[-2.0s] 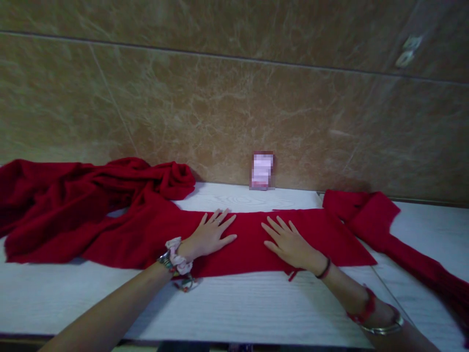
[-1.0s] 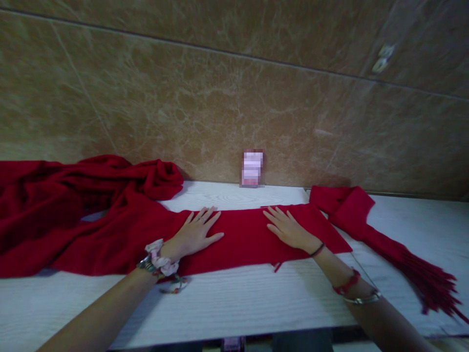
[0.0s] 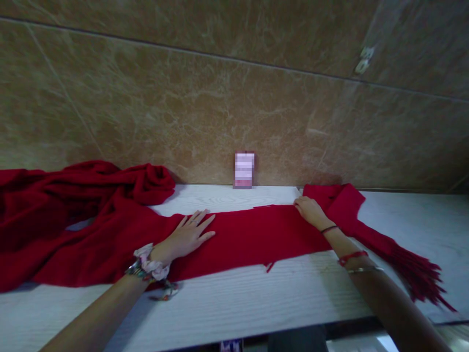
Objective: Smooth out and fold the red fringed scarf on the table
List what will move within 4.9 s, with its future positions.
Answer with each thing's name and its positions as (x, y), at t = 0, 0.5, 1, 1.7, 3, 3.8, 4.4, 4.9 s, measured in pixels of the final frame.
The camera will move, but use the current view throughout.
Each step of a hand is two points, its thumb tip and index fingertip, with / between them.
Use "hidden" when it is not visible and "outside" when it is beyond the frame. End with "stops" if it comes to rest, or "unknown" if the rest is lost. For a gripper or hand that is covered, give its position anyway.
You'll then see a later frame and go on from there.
long red fringed scarf: (198, 250) (199, 250) (201, 244) (202, 244) (196, 238) (194, 234) (189, 226) (185, 228)
left hand: (212, 233)/(214, 217) (225, 228)/(227, 212) (237, 223)/(239, 213) (239, 223)/(242, 211) (249, 236)/(251, 218) (250, 242)/(248, 222) unknown
right hand: (297, 205)/(295, 207) (298, 202)/(297, 202) (299, 201)/(297, 202) (291, 204)/(285, 200) (279, 223)/(271, 209) (288, 216)/(284, 206) (294, 211)/(292, 202) (269, 232)/(262, 217)

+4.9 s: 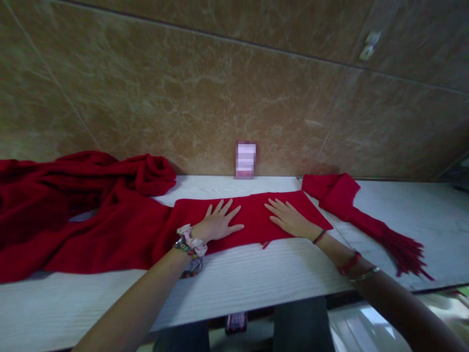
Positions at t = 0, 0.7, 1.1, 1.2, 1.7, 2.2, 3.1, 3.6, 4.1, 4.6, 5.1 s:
long red fringed scarf: (191, 217) (189, 217) (191, 216) (190, 216) (190, 215) (191, 217) (191, 228) (195, 229) (180, 233) (178, 236) (166, 238)
right hand: (271, 219)/(264, 205) (279, 206)/(275, 196) (274, 209)/(269, 198) (279, 210)/(273, 200) (283, 220)/(275, 206) (267, 224)/(260, 209) (266, 228)/(257, 213) (264, 226)/(256, 212) (236, 241)/(227, 224) (236, 240)/(228, 224) (186, 278)/(177, 253)

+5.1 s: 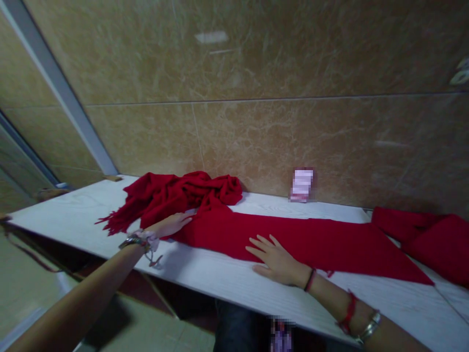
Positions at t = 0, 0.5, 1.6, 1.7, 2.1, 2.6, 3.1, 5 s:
long red fringed scarf: (238, 235) (238, 234) (247, 232) (248, 231) (250, 236) (259, 240) (259, 242) (263, 238)
left hand: (193, 222)/(199, 216) (187, 192)/(189, 189) (233, 244)/(237, 236) (229, 242)/(234, 240) (220, 251)/(234, 253) (255, 245)/(257, 228) (272, 230)/(272, 218) (281, 221)/(279, 219)
right hand: (253, 268)/(246, 248) (256, 262)/(247, 248) (268, 250)/(260, 241) (266, 250)/(262, 247) (264, 262)/(262, 262) (297, 246)/(292, 230) (306, 236)/(304, 221) (343, 222)/(340, 222)

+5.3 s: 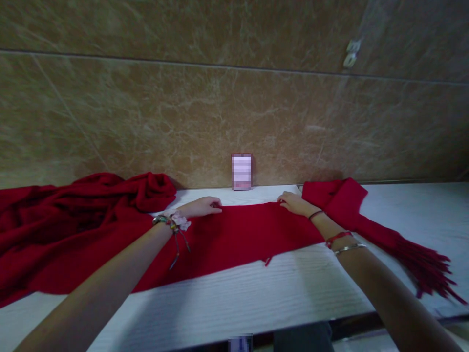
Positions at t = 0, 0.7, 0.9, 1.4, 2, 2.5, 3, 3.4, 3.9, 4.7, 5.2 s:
long red fringed scarf: (205, 242) (205, 243) (207, 234) (209, 229) (202, 246) (184, 247) (168, 248) (165, 247) stops
left hand: (221, 212)/(220, 213) (222, 209)/(225, 209) (223, 198)/(224, 200) (220, 205)/(222, 203) (199, 237)/(211, 224) (179, 223)/(186, 218) (173, 222)/(171, 224) (168, 225)/(171, 224) (168, 225)/(170, 224) (174, 223)/(176, 222) (174, 221)/(176, 221)

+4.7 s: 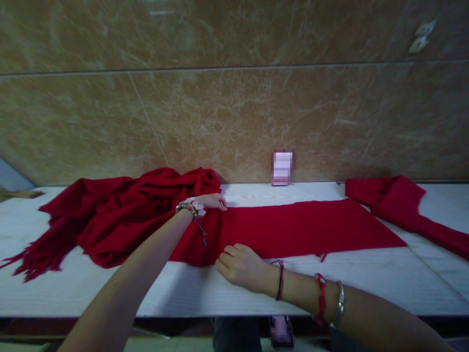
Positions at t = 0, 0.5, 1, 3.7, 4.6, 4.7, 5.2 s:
long red fringed scarf: (223, 231) (223, 230) (261, 194) (234, 237) (241, 232) (240, 236) (234, 223)
left hand: (225, 211)/(225, 211) (226, 209)/(225, 209) (272, 161)/(274, 159) (230, 217)/(233, 205) (240, 208)/(242, 205) (260, 217)/(262, 207) (275, 220)/(271, 209)
right hand: (221, 268)/(223, 269) (220, 263)/(222, 266) (310, 211)/(298, 210) (295, 250)/(282, 242) (313, 227)/(307, 213) (310, 224)/(305, 209) (308, 220)/(303, 206)

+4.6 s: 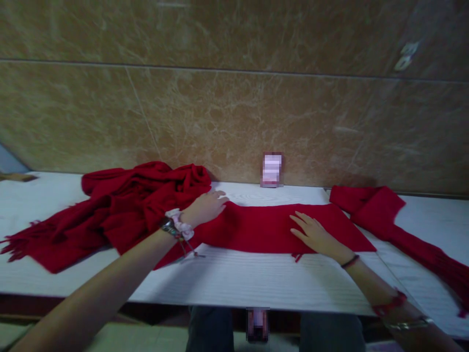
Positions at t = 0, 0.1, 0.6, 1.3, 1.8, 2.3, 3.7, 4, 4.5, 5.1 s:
long red fringed scarf: (224, 229) (222, 233) (218, 221) stops
left hand: (224, 207)/(227, 204) (243, 216)/(246, 207) (257, 220)/(256, 209) (277, 222)/(275, 211) (276, 221)/(273, 210) (275, 221)/(273, 210) (270, 220)/(267, 209) (269, 221)/(268, 210) unknown
right hand: (293, 230)/(290, 216) (291, 226)/(288, 212) (290, 222)/(287, 209) (307, 205)/(304, 207) (305, 205)/(303, 206) (305, 204)/(304, 206) (295, 220)/(290, 208) (288, 228)/(281, 214) stops

